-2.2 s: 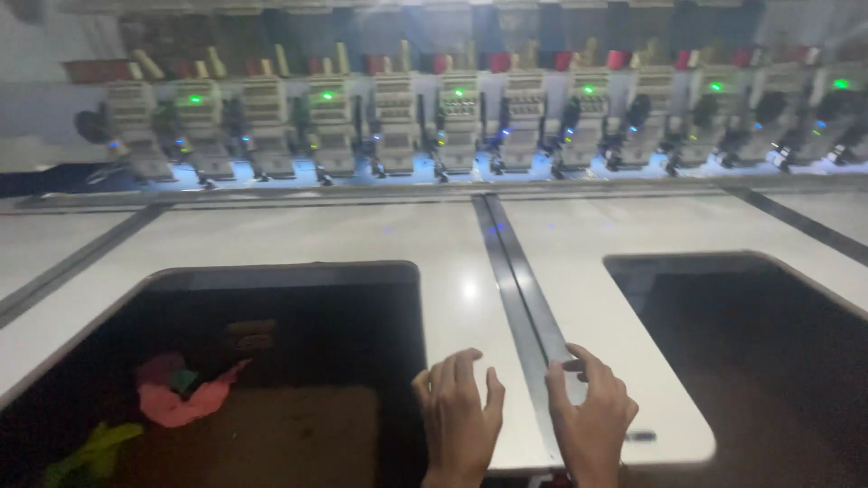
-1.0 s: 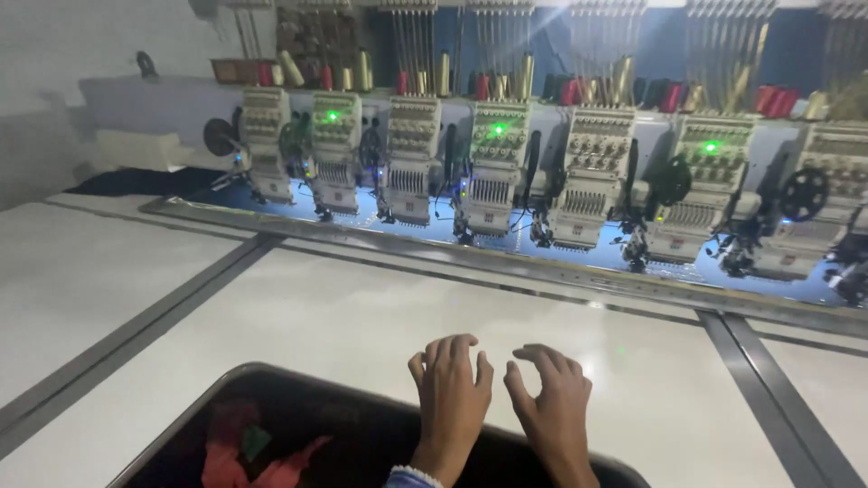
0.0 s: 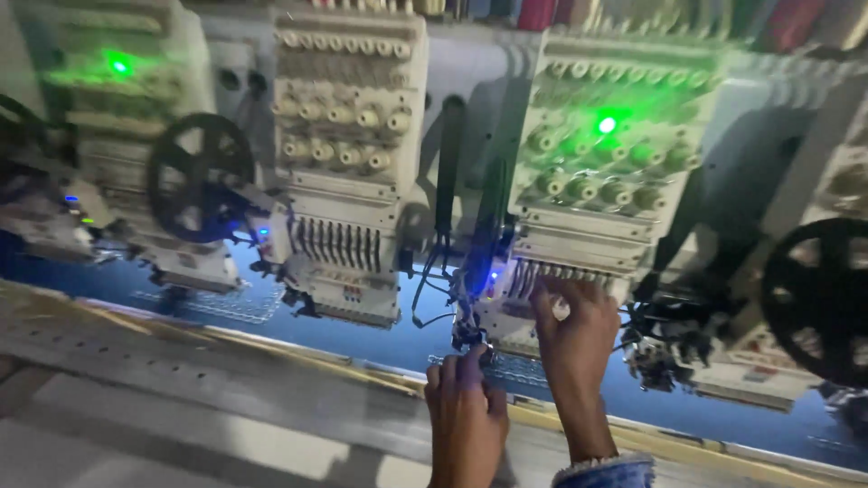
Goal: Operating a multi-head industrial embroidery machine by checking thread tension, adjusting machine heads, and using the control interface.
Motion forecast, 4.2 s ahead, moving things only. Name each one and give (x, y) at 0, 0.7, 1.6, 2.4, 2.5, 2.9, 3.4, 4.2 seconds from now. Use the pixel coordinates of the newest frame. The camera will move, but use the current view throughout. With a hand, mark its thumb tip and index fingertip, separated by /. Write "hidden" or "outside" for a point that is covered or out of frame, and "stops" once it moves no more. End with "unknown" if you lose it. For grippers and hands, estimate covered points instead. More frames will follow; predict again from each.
left hand: (485, 392)/(484, 349) (479, 362)/(478, 339) (484, 355)/(482, 325) (495, 341)/(489, 307) (489, 323)/(481, 303) (502, 302)/(455, 276) (473, 312)/(461, 285) (501, 298)/(468, 284)
right hand: (537, 288)/(538, 280) (527, 271)/(529, 272) (528, 287)/(527, 273) (559, 236)/(561, 225) (564, 206)/(565, 195) (556, 171)/(549, 158) (540, 80)/(567, 68) (550, 79)/(557, 67)

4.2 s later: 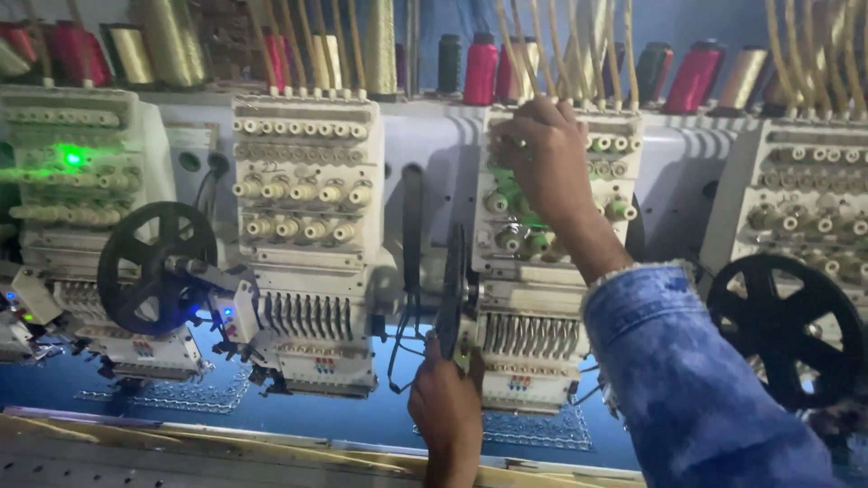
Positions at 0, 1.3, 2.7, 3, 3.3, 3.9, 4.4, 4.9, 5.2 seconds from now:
left hand: (474, 353)/(439, 342) (476, 361)/(447, 346) (424, 357)/(374, 353) (470, 370)/(437, 363) (482, 357)/(447, 356) (484, 352)/(458, 350) stops
right hand: (493, 144)/(498, 133) (494, 148)/(502, 129) (491, 150)/(512, 135) (492, 147)/(507, 133) (492, 154)/(503, 133) (495, 150)/(497, 134) (501, 151)/(502, 132) (496, 221)/(503, 204) (509, 234)/(504, 198)

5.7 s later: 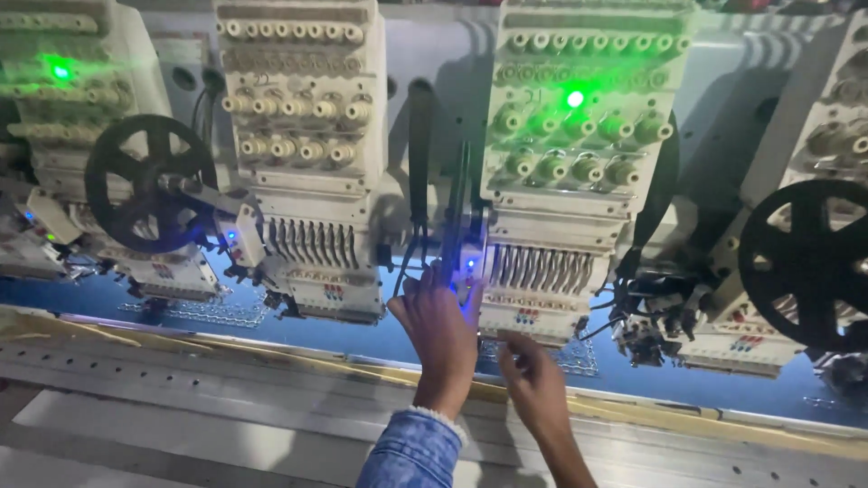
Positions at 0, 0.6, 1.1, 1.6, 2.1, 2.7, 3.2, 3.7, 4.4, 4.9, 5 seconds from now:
left hand: (485, 282)/(464, 282) (486, 285)/(456, 272) (478, 293)/(462, 277) (476, 386)/(478, 376) (480, 390)/(476, 384) (474, 340)/(480, 325) (474, 309)/(484, 320) (478, 304)/(480, 302) (478, 305)/(487, 307) (478, 309)/(488, 305) (477, 302)/(486, 312)
right hand: (502, 351)/(500, 337) (482, 327)/(476, 309) (507, 349)/(506, 329) (501, 381)/(505, 371) (502, 381)/(504, 379) (505, 378)/(499, 371) (548, 78)/(545, 58) (497, 48)/(515, 24) (496, 44)/(510, 24) (494, 47)/(522, 31) (489, 50)/(523, 31)

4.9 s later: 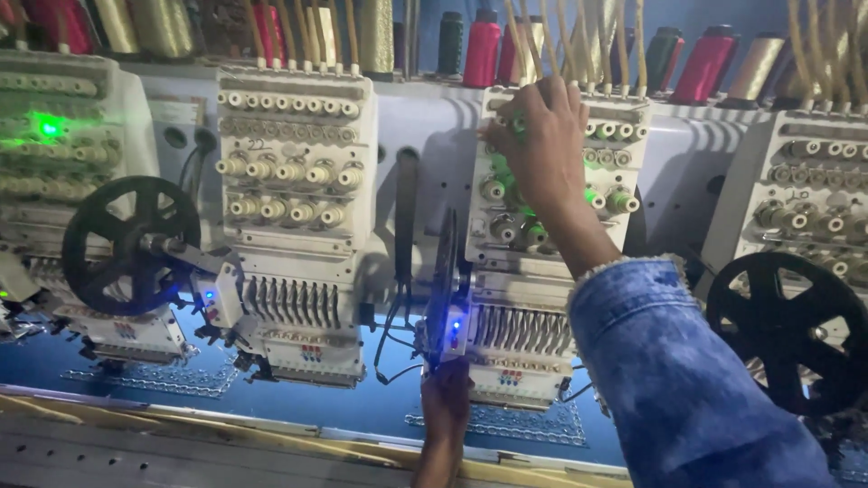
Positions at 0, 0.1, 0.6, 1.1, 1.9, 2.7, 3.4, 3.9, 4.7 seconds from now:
left hand: (467, 368)/(477, 364) (466, 360)/(475, 371) (468, 359)/(477, 375) (474, 357)/(471, 346) (464, 356)/(477, 372) (461, 359)/(471, 357) (462, 360)/(467, 354) (457, 363)/(470, 363) (451, 406)/(464, 415)
right hand: (485, 128)/(510, 117) (481, 130)/(510, 117) (486, 130)/(504, 114) (490, 129)/(504, 117) (545, 195)/(553, 206) (484, 318)/(488, 319) (493, 327)/(489, 325) (502, 329)/(492, 319) (499, 465)/(505, 442)

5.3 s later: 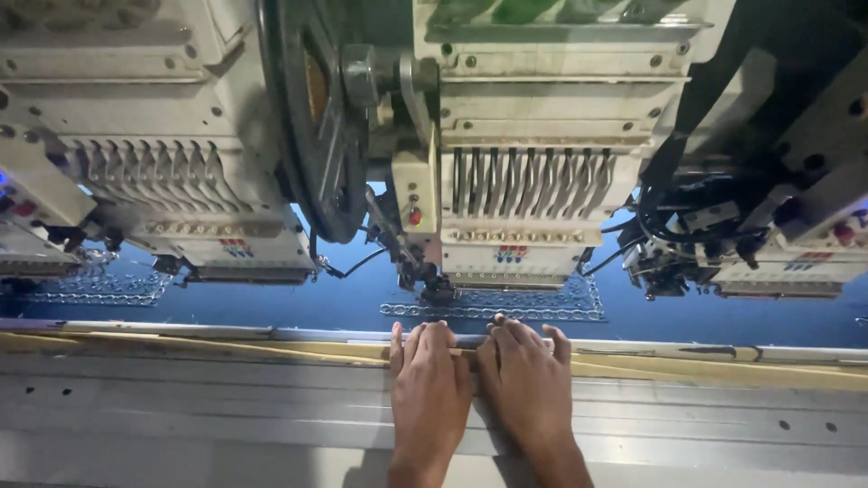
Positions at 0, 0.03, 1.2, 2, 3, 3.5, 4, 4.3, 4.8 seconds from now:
thin embroidery thread: hidden hidden hidden (470, 301) (482, 316) (489, 352) (485, 344) (466, 339) (416, 315)
left hand: (454, 356)/(458, 350) (454, 357)/(457, 351) (454, 359)/(455, 357) (430, 344)/(428, 340) (432, 341)/(432, 334) (434, 334)/(436, 325) (480, 351)/(498, 344) (452, 337)/(460, 329) (408, 319)/(412, 322)
right hand: (489, 341)/(486, 339) (489, 341)/(486, 338) (486, 343)/(488, 350) (466, 303)/(481, 300) (491, 306)/(486, 312) (508, 355)/(495, 372) (487, 340)/(489, 344) (479, 337)/(480, 344) (469, 305)/(462, 265)

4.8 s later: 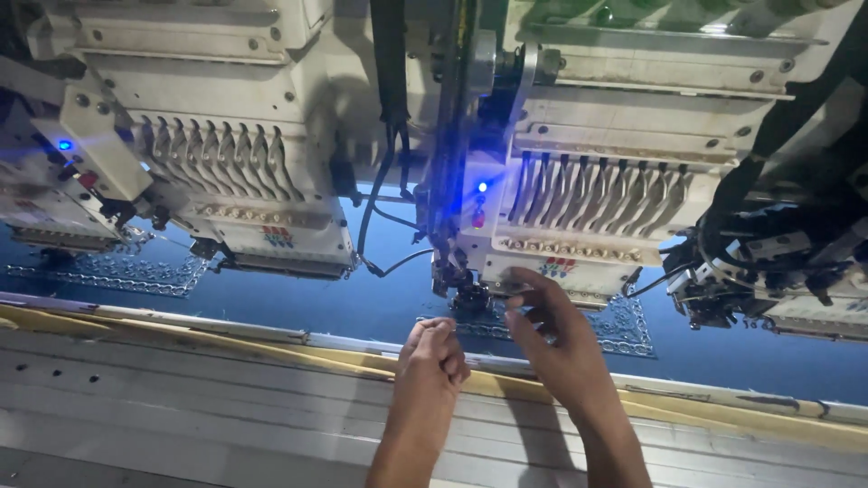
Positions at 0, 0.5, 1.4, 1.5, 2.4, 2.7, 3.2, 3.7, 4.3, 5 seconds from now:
thin embroidery thread: (454, 321) (457, 319) (466, 319) (466, 320) (462, 318) (462, 319) (467, 314) (467, 311) stops
left hand: (446, 324)/(449, 328) (450, 321)/(457, 328) (457, 318)/(468, 324) (456, 319)/(465, 325) (452, 318)/(462, 324) (452, 318)/(461, 324) (454, 317)/(466, 316) (452, 319)/(466, 313) stops
right hand: (513, 315)/(507, 274) (494, 321)/(492, 272) (489, 316)/(491, 259) (493, 316)/(496, 257) (517, 373)/(510, 342) (512, 376)/(508, 352) (510, 372)/(510, 351) (510, 371)/(509, 351) (512, 370)/(509, 350) (494, 317)/(484, 270)

